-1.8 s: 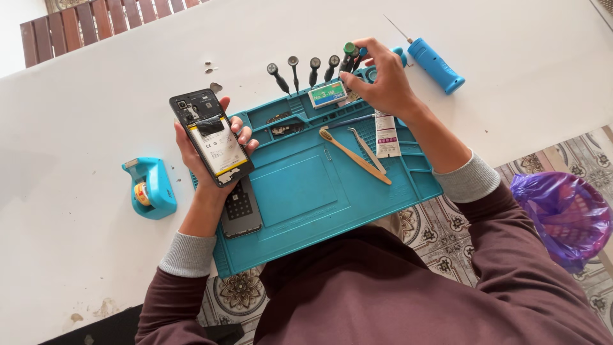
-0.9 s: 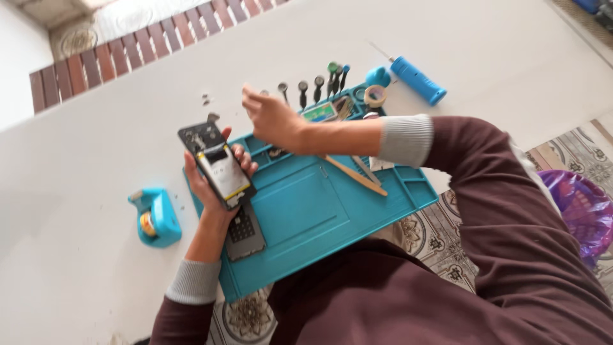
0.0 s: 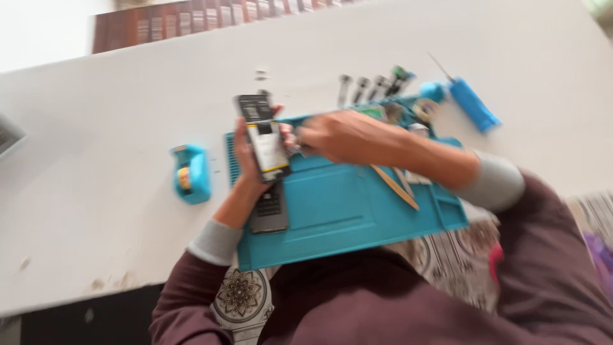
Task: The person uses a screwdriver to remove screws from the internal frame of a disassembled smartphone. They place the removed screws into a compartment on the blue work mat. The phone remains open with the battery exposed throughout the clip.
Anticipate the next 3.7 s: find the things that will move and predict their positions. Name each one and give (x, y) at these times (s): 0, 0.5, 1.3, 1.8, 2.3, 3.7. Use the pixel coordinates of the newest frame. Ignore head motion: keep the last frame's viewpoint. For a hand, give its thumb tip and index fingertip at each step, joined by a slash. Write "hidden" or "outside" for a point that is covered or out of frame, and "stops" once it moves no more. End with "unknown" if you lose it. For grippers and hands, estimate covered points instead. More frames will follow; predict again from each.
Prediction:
opened smartphone with exposed battery: (263, 138) (269, 137) (263, 130) (265, 130) (266, 130) (312, 202)
dark precision screwdriver with silver cap: (302, 142) (326, 144) (337, 117) (342, 116) (339, 118) (340, 112)
left hand: (233, 110)/(285, 97) (234, 109)/(284, 96) (242, 105)/(286, 94) (248, 106)/(290, 95) (248, 107)/(292, 98) (311, 227)/(325, 154)
right hand: (315, 150)/(313, 142) (334, 150)/(334, 139) (332, 134)/(332, 122) (337, 131)/(333, 120) (335, 133)/(332, 121) (335, 124)/(338, 119)

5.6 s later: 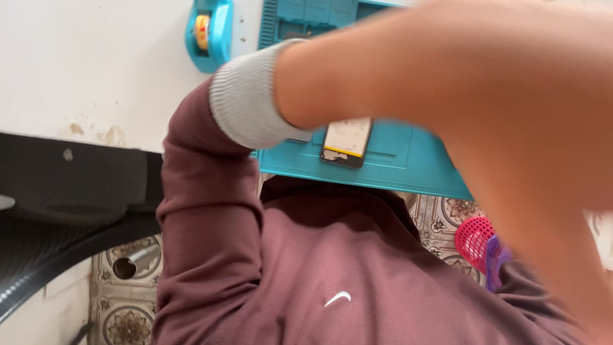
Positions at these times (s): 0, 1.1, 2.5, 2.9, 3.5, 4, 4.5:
opened smartphone with exposed battery: (349, 136) (347, 125) (355, 124) (356, 126) stops
dark precision screwdriver with silver cap: hidden (393, 54) (424, 57) (427, 66) (432, 67) (426, 62) (427, 62)
right hand: (397, 72)/(400, 54) (387, 75)/(406, 53) (426, 67)/(425, 47) (430, 74)/(432, 55) (418, 78)/(444, 63) (420, 71)/(433, 55) (420, 68)/(437, 53)

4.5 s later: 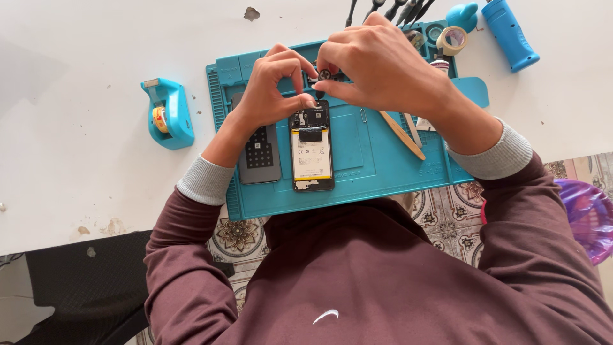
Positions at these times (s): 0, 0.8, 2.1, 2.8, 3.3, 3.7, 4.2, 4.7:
opened smartphone with exposed battery: (310, 146) (311, 147) (309, 137) (309, 137) (310, 128) (320, 132) (315, 107) (308, 112)
dark precision screwdriver with silver cap: (323, 80) (339, 65) (339, 74) (348, 58) (350, 57) (368, 63) (375, 48) (361, 69)
left hand: (321, 108)/(295, 93) (318, 97)/(314, 92) (323, 134)/(269, 100) (326, 145)/(282, 93) (323, 145)/(287, 85) (332, 125)/(312, 85) (321, 81)/(323, 42) (287, 54)/(328, 58)
right hand: (318, 87)/(329, 70) (335, 70)/(344, 51) (341, 72)/(369, 74) (347, 62)/(351, 64) (349, 59)/(352, 61) (364, 65)/(366, 68) (372, 56)/(372, 52) (352, 73)/(352, 65)

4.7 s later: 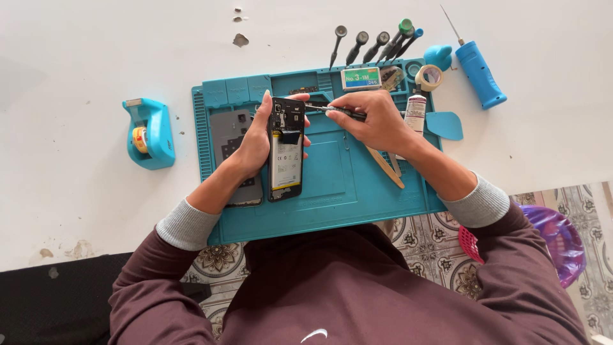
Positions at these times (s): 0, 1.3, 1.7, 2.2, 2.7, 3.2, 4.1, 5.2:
left hand: (265, 95)/(308, 97) (268, 107)/(311, 110) (275, 100)/(316, 105) (270, 101)/(313, 103) stops
right hand: (331, 115)/(331, 107) (318, 123)/(323, 107) (332, 115)/(337, 99) (329, 98)/(340, 107) (330, 113)/(344, 104) (336, 119)/(347, 82) (334, 118)/(348, 78) (333, 109)/(342, 110)

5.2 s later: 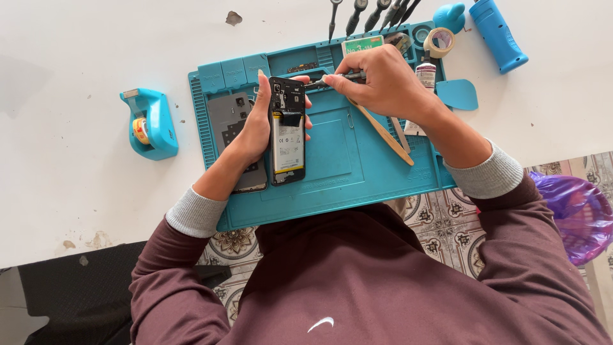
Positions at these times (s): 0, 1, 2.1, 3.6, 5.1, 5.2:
right hand: (329, 81)/(340, 82) (330, 82)/(342, 75) (341, 90)/(351, 79) (330, 96)/(343, 91) (333, 104)/(342, 61) (332, 105)/(343, 60)

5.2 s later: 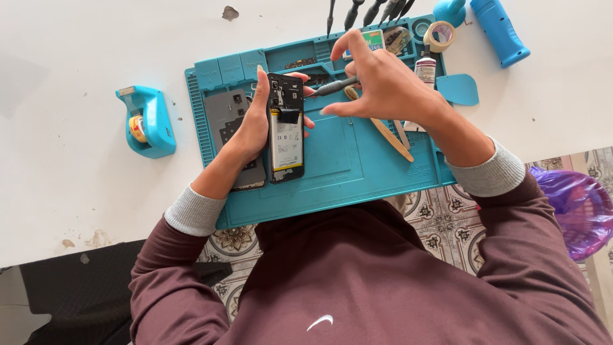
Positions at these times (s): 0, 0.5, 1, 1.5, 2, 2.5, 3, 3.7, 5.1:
right hand: (329, 102)/(339, 55) (329, 102)/(339, 56) (326, 102)/(328, 77) (335, 90)/(343, 82) (337, 88)/(350, 80) (336, 83)/(353, 81) (332, 85)/(349, 84) (327, 82)/(341, 78) (323, 93)/(334, 84)

